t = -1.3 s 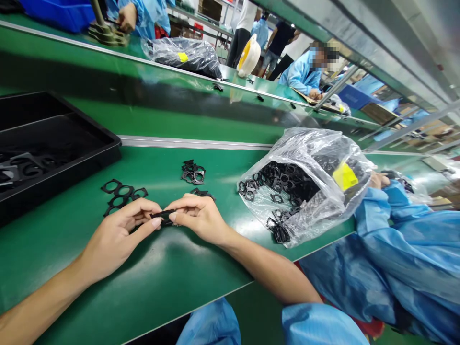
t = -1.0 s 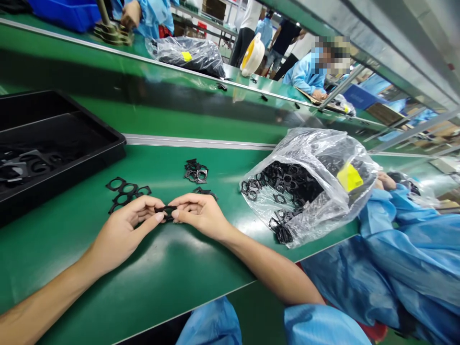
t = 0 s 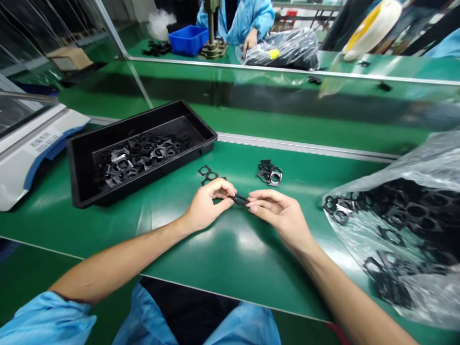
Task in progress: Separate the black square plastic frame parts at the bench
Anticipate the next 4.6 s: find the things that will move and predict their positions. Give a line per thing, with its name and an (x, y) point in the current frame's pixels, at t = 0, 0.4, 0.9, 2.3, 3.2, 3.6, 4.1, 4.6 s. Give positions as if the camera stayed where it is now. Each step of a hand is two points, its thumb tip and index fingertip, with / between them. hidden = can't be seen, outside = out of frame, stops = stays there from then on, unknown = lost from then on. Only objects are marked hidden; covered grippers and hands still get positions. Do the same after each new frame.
black square plastic frame: hidden hidden hidden (246, 202) (249, 207) (245, 212) (251, 212) (243, 206)
left hand: (236, 199)/(232, 196) (237, 199)/(231, 197) (174, 126)/(182, 144) (244, 201)/(237, 198) (245, 210)/(238, 209) (239, 219)/(237, 221) (235, 217)/(243, 219) (237, 204)/(237, 202)
right hand: (249, 207)/(250, 195) (247, 207)/(248, 198) (276, 178)/(275, 180) (248, 200)/(251, 197) (247, 203)/(250, 212) (244, 211)/(249, 214) (259, 199)/(260, 206) (247, 208)/(244, 200)

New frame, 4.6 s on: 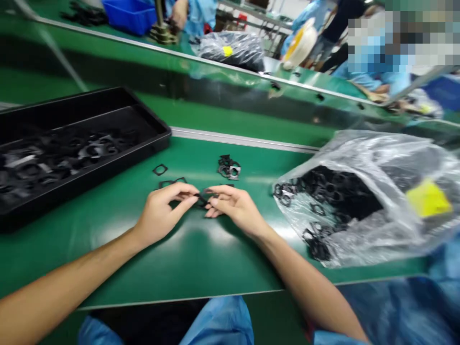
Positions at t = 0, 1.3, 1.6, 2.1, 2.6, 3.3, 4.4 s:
left hand: (197, 198)/(198, 196) (195, 189)/(195, 190) stops
right hand: (206, 201)/(205, 193) (203, 201)/(205, 197) (202, 201)/(204, 198) (198, 207)/(203, 199) (206, 198)/(203, 199) (207, 197)/(201, 198) (207, 201)/(206, 198)

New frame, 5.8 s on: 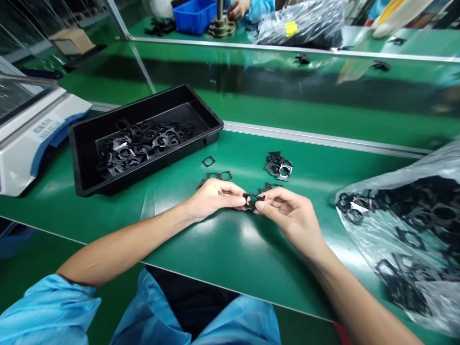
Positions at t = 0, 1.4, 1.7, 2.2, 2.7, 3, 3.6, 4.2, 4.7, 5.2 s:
black square plastic frame: (251, 202) (246, 212) (248, 210) (251, 201) (251, 200) (252, 200) (251, 200) (251, 207) (251, 204) (250, 201)
left hand: (251, 202)/(247, 198) (249, 215)/(243, 203) (249, 213)/(241, 205) (254, 201)/(249, 197) (253, 201)/(247, 194) (253, 201)/(246, 192) (250, 201)/(248, 195) (250, 219)/(246, 208) (252, 206)/(247, 200) (251, 199)/(246, 195)
right hand: (254, 203)/(260, 202) (246, 215)/(244, 213) (243, 217)/(250, 203) (257, 199)/(256, 204) (253, 198)/(251, 203) (253, 202)/(253, 208) (252, 200)/(254, 210) (249, 202)/(255, 215) (254, 203)/(255, 201) (253, 200)/(255, 197)

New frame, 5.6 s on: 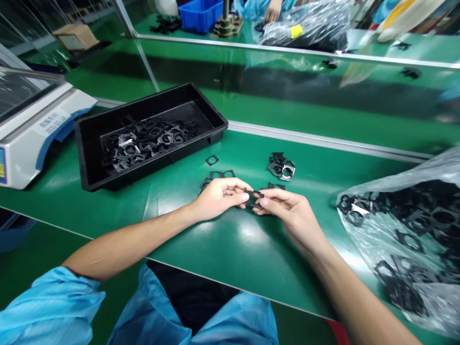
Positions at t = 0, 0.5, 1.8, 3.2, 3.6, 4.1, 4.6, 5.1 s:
black square plastic frame: hidden hidden (290, 202) (254, 197) (260, 183) (258, 188) (253, 199) (249, 199)
thin black square plate with round hole: (216, 174) hidden (218, 175) (247, 204) (243, 199) stops
left hand: (254, 198)/(252, 192) (250, 199)/(243, 194) (223, 179)/(226, 171) (256, 202)/(246, 196) (257, 197)/(250, 191) (253, 196)/(247, 188) (250, 195)/(251, 196) (247, 192)/(248, 195)
right hand: (257, 199)/(257, 196) (254, 207)/(256, 197) (287, 203)/(281, 199) (252, 201)/(256, 203) (262, 189)/(267, 192) (261, 191)/(261, 200) (256, 199)/(258, 197) (253, 203)/(253, 201)

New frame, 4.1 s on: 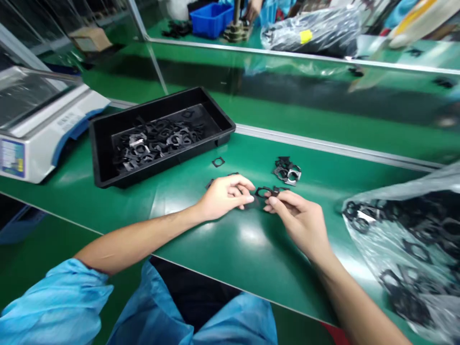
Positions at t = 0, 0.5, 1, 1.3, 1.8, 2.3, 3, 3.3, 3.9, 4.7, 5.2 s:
black square plastic frame: (264, 193) (259, 203) (255, 203) (255, 205) (256, 205) (257, 202) (262, 201) (262, 201) (263, 218) (257, 215) (254, 212)
thin black square plate with round hole: (253, 202) (255, 203) (253, 203) (253, 204) (254, 205) (256, 202) (262, 201) (261, 201) (261, 222) (257, 214) (253, 212)
left hand: (259, 200)/(253, 192) (256, 199)/(257, 201) (253, 196)/(254, 199) (255, 197)/(254, 199) (254, 199)/(256, 202) (257, 205)/(260, 198) (255, 197)/(250, 199) (258, 196)/(252, 197) (251, 218)/(259, 224) (252, 212)/(246, 210) (251, 208)/(241, 203)
right hand: (268, 196)/(266, 204) (262, 204)/(264, 202) (260, 208)/(259, 205) (259, 208)/(259, 207) (259, 208)/(259, 207) (261, 206)/(259, 212) (268, 205)/(264, 210) (267, 205)/(266, 211) (271, 210)/(268, 223) (261, 216)/(262, 217) (260, 218)/(260, 215)

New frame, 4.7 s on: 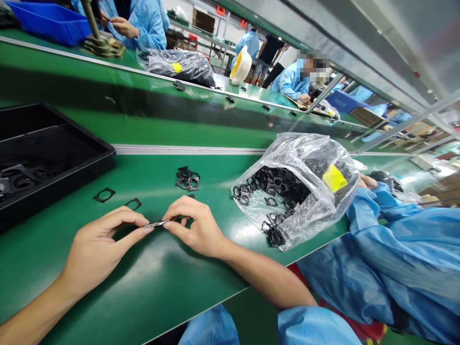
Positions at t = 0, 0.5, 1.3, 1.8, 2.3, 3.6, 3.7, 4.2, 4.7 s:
black square plastic frame: (157, 224) (155, 223) (158, 223) (160, 212) (158, 217) (153, 209) stops
thin black square plate with round hole: (157, 224) (154, 223) (158, 223) (159, 212) (157, 217) (150, 208) (153, 207) (152, 210) (153, 211)
left hand: (151, 225)/(145, 226) (149, 221)/(141, 220) (157, 224)/(148, 222) (158, 214)/(156, 209) (157, 222)/(158, 215) (153, 210)/(147, 205) (154, 211)/(151, 205) (154, 216)/(151, 206) (150, 213)/(155, 206)
right hand: (161, 224)/(162, 224) (161, 226)/(160, 223) (159, 223)/(159, 222) (157, 211)/(164, 208) (151, 215)/(165, 210) (146, 219)/(158, 216) (148, 216)/(158, 214) stops

